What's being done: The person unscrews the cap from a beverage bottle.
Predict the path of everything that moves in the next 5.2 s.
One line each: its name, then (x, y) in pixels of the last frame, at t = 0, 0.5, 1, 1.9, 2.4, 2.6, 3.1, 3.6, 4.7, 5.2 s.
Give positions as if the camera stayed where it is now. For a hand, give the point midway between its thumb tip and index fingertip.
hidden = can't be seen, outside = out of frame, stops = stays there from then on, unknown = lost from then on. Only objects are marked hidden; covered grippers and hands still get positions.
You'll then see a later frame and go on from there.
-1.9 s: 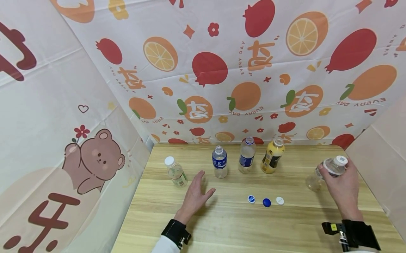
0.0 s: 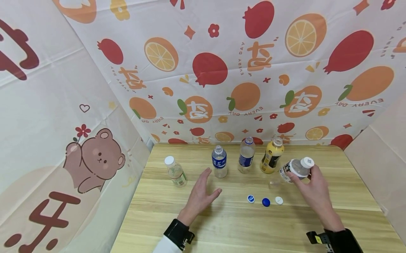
clear bottle with black-and-white label: (289, 173) (274, 175) (259, 174) (243, 180) (243, 181) (240, 180) (237, 184) (237, 187) stops
white cap with printed logo: (308, 162) (290, 165) (274, 164) (255, 171) (255, 172) (253, 172) (252, 176) stops
left hand: (213, 182) (223, 181) (234, 181) (244, 182) (245, 184) (242, 184) (235, 187) (236, 192) stops
right hand: (298, 171) (280, 173) (264, 172) (246, 179) (246, 179) (250, 176) (251, 179) (250, 182) (248, 184) (250, 179)

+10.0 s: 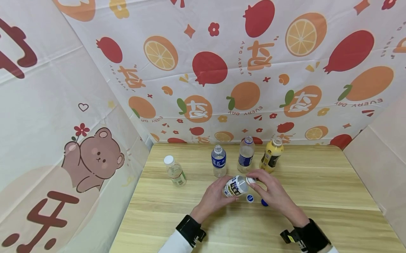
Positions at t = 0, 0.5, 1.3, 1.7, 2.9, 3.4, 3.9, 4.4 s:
white cap with printed logo: (250, 181) (251, 178) (250, 181) (251, 179) (249, 181) (251, 181) (255, 180) (266, 182)
left hand: (236, 192) (232, 189) (234, 193) (232, 190) (232, 193) (231, 191) (230, 191) (227, 190)
right hand: (248, 183) (249, 180) (249, 183) (248, 179) (248, 184) (249, 184) (252, 183) (263, 185)

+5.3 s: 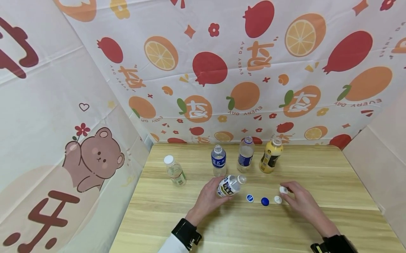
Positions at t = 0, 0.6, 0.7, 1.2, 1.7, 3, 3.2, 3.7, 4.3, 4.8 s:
clear bottle with black-and-white label: (228, 186) (228, 187) (228, 186) (228, 186) (228, 186) (242, 191) (241, 192) (257, 184) (287, 173) (295, 164)
white cap with printed logo: (284, 190) (288, 195) (289, 196) (290, 200) stops
left hand: (226, 191) (226, 191) (226, 191) (227, 191) (227, 192) (243, 196) (242, 196) (236, 195) (219, 193) (210, 194)
right hand: (282, 192) (288, 198) (289, 199) (289, 204) (287, 201) (246, 191) (245, 191) (261, 182) (295, 168) (303, 159)

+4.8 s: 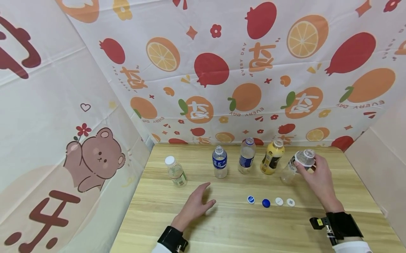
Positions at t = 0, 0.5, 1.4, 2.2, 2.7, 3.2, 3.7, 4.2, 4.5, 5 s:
small clear bottle with green label: (178, 174) (178, 174) (178, 174) (176, 171) (183, 170) (204, 176) (221, 185) (228, 189) stops
plain white wide cap: (170, 161) (170, 161) (170, 161) (171, 160) (179, 158) (209, 167) (232, 178) (240, 183) (242, 183) (244, 183)
left hand: (211, 195) (205, 196) (174, 187) (173, 170) (180, 169) (204, 177) (222, 188) (229, 193) (230, 193) (232, 194)
right hand: (305, 161) (304, 161) (312, 162) (318, 172) (317, 178) (297, 176) (265, 177) (245, 181) (241, 183) (240, 185)

